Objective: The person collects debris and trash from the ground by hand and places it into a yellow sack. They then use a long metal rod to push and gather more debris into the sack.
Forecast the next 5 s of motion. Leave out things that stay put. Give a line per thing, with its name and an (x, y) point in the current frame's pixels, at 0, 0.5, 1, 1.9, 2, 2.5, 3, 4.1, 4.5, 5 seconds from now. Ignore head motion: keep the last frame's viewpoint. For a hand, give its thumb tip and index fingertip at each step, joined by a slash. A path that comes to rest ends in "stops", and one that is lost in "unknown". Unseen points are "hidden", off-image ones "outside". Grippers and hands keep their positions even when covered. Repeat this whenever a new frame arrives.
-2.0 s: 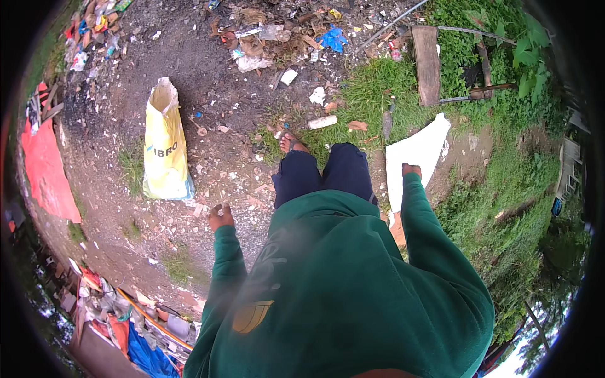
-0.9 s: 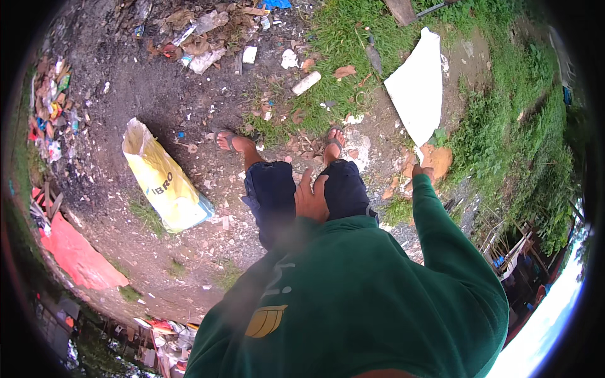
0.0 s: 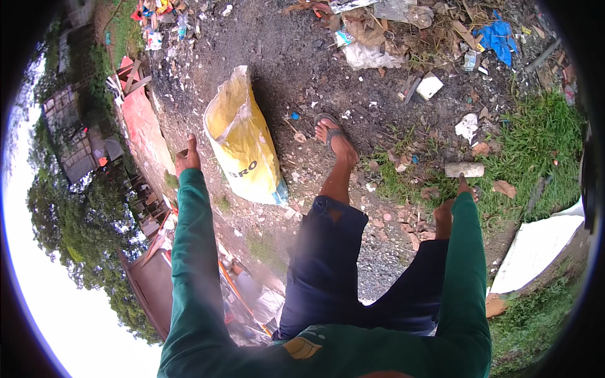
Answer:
yellow printed sack: (243, 144) (242, 140) (247, 129) (243, 139) (243, 139) (243, 139) (245, 138) (272, 117) (271, 123) (272, 113)
dirty plastic bottle: (464, 170) (466, 141) (225, 79) hidden hidden hidden hidden hidden hidden hidden
metal trowel: (536, 196) hidden hidden (536, 192) (535, 192) (536, 198) (327, 14) (328, 34) (271, 59) (266, 28)
left hand: (192, 136)/(184, 151) (207, 126)/(211, 131) (215, 124)/(218, 128) (435, 197)/(427, 186) (424, 189)/(412, 183) (245, 148)/(255, 165) (230, 131)/(222, 140) (253, 76)/(263, 87) (283, 92)/(285, 113) (284, 86)/(279, 85)
right hand: (461, 174)/(476, 188) (458, 139)/(464, 147) (223, 96)/(243, 96) (549, 174)/(547, 174) (548, 166)/(544, 169) (530, 200)/(530, 200) (318, 71)/(329, 75) (333, 67)/(349, 62) (289, 57)/(294, 57) (287, 38)/(296, 32)

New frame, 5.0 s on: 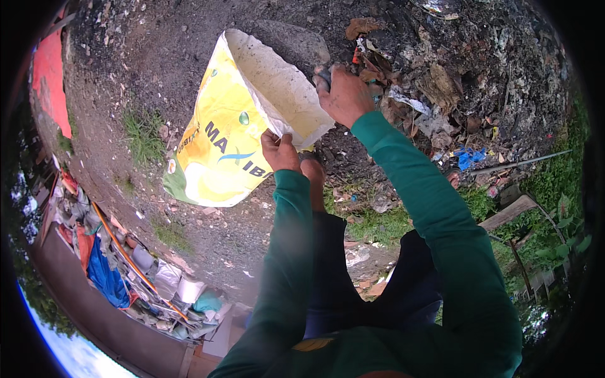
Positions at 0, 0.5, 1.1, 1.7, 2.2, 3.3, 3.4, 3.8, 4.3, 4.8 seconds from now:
yellow printed sack: (232, 128) (241, 126) (238, 124) (238, 119) (229, 125) (240, 112) (240, 113) (230, 120) (236, 126) (233, 126)
metal trowel: (295, 45) (398, 202) (379, 154) (385, 97) (297, 68) (363, 184) (368, 164) (402, 155) (416, 130) (372, 122)
clump of dry leaves and wrappers: (378, 117) (378, 117) (378, 117) (367, 90) (300, 65) (280, 96) (281, 96) (269, 82) (265, 80) hidden
left hand: (286, 135)/(278, 128) (284, 123)/(281, 127) (280, 115)/(275, 114) (275, 106)/(268, 106) (262, 113)/(258, 112) (272, 118)/(265, 111) (275, 113)/(268, 111) (277, 106)/(264, 101) (273, 105)/(268, 101) (268, 103)/(269, 95)
right hand: (323, 85)/(334, 80) (391, 218)/(385, 230) (383, 152)/(367, 158) (390, 97)/(383, 95) (273, 90)/(285, 89) (358, 181)/(358, 183) (362, 173)/(360, 175) (395, 160)/(392, 160) (409, 131)/(406, 138) (366, 134)/(365, 141)

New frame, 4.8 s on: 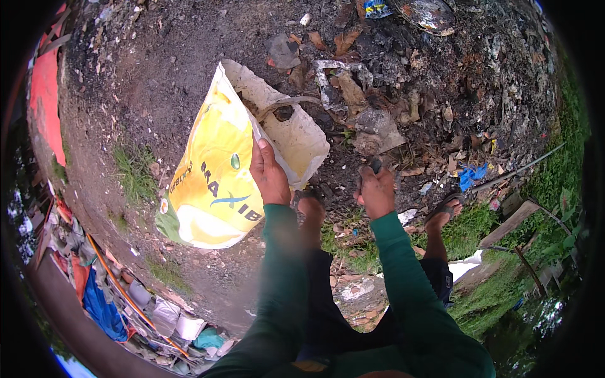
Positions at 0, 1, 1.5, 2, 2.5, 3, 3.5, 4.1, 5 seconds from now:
yellow printed sack: (225, 165) (219, 169) (228, 165) (220, 168) (220, 168) (218, 168) (218, 164) (210, 163) (197, 174)
metal trowel: (372, 154) (369, 112) (460, 9) (401, 45) (482, 60) (415, 59) (401, 33) (349, 73) (398, 28)
round burnt metal lid: (425, 14) (425, 14) (425, 14) (360, 59) (342, 67) (342, 67) (342, 67) (293, 101) hidden
blue and yellow wrapper: (376, 9) (376, 9) (376, 9) (315, 28) (271, 52) stops
left hand: (262, 141)/(261, 132) (265, 142)/(262, 131) (264, 146)/(271, 138) (259, 141)/(260, 133) (255, 145)/(261, 137) (260, 144)/(264, 138) (258, 146)/(268, 141) (250, 148)/(262, 141) (249, 153)/(247, 140)
right hand: (366, 167)/(366, 175) (426, 176)/(433, 155) (475, 45)/(479, 45) (411, 88)/(422, 77) (478, 118)/(489, 121) (427, 118)/(438, 123) (425, 66)/(434, 61) (398, 121)/(402, 106) (318, 120)/(320, 112)

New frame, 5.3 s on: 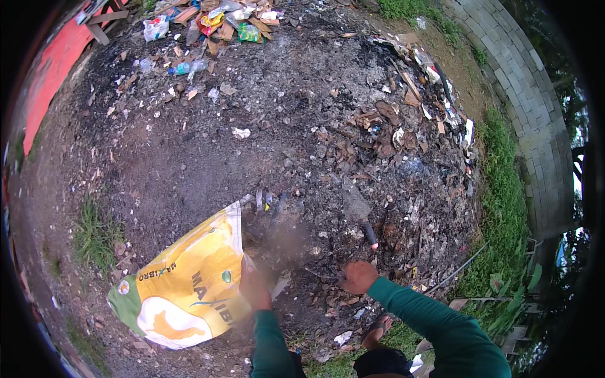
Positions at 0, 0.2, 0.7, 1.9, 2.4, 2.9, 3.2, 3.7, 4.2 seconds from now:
yellow printed sack: (189, 283) (195, 282) (216, 279) (208, 274) (215, 278) (227, 277) (228, 279) (229, 276) (218, 279)
metal trowel: (356, 205) (356, 205) (355, 204) (311, 200) (274, 238) (308, 250) (374, 303) (353, 271) (352, 235)
short thin metal rod: (321, 275) (373, 179) hidden hidden hidden hidden hidden hidden hidden
left hand: (250, 267)/(243, 258) (250, 269)/(245, 259) (252, 271)/(258, 272) (244, 259)/(246, 255) (252, 264)/(249, 255) (263, 264)/(248, 258) (259, 265)/(252, 266) (256, 265)/(253, 267) (251, 265)/(250, 261)
right hand: (344, 279)/(350, 278) (386, 195)/(392, 195) (372, 245)/(383, 250) (325, 217)/(335, 219) (295, 257)/(304, 259) (324, 282)/(331, 280) (365, 322)/(364, 329) (338, 282)/(338, 290) (352, 259)/(357, 260)

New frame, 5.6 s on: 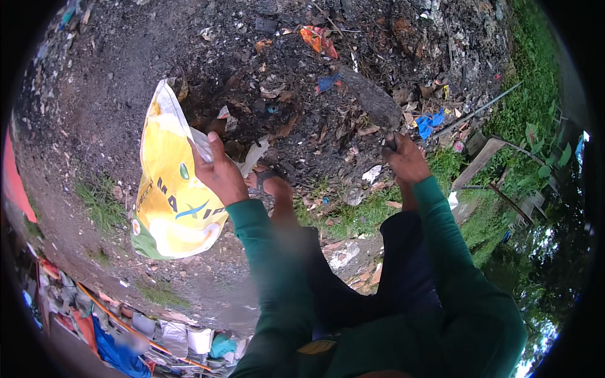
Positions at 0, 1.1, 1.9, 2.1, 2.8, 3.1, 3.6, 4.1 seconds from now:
yellow printed sack: (177, 180) (177, 166) (156, 190) (147, 195) (162, 184) (166, 181) (159, 187) (189, 172)
metal trowel: (372, 99) (300, 92) hidden hidden (307, 81) (360, 23) (410, 37) (449, 54)
curved white strip: hidden (352, 50) (229, 53) (233, 79) hidden hidden hidden hidden
red-orange wrapper: (319, 41) (319, 41) (164, 116) (172, 110) (172, 110) (172, 110) hidden hidden
left hand: (208, 134)/(197, 132) (205, 131)/(209, 125) (169, 163)/(178, 144) (156, 180)/(164, 159) (196, 140)/(185, 132) (195, 146)/(189, 137) (191, 152)/(181, 139) (216, 126)/(211, 124)
right hand: (378, 142)/(384, 144) (291, 102)/(295, 105) (239, 159)/(242, 153) (245, 165)/(245, 160) (372, 111)/(370, 96) (388, 62)/(394, 60) (224, 183)/(226, 176) (453, 89)/(457, 100)

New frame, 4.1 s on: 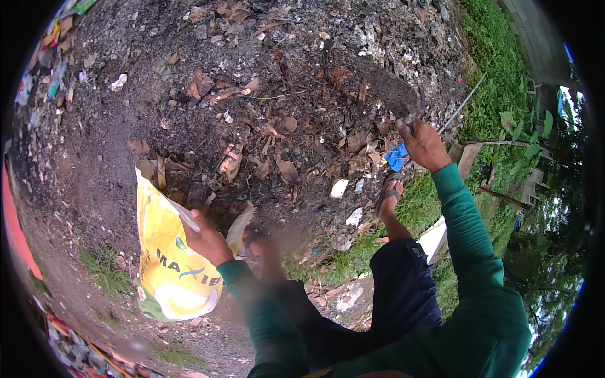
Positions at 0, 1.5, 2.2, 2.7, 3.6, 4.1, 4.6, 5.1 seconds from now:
yellow printed sack: (177, 250) (163, 255) (155, 262) (158, 254) (158, 257) (153, 255) (150, 252) (161, 253)
metal trowel: (389, 90) (282, 117) (277, 62) (273, 24) (210, 179) (187, 105) (197, 109) (208, 155)
left hand: (192, 211)/(189, 208) (189, 218)/(193, 206) (174, 236)/(172, 220) (185, 228)/(179, 217) (185, 231)/(183, 218) (178, 225)/(171, 211) (174, 230)/(173, 216) (182, 226)/(179, 215)
right hand: (400, 124)/(409, 132) (286, 145)/(298, 144) (230, 228)/(227, 217) (287, 43)/(293, 37) (246, 200)/(249, 194) (216, 104)/(213, 88) (223, 124)/(226, 117) (242, 186)/(246, 180)

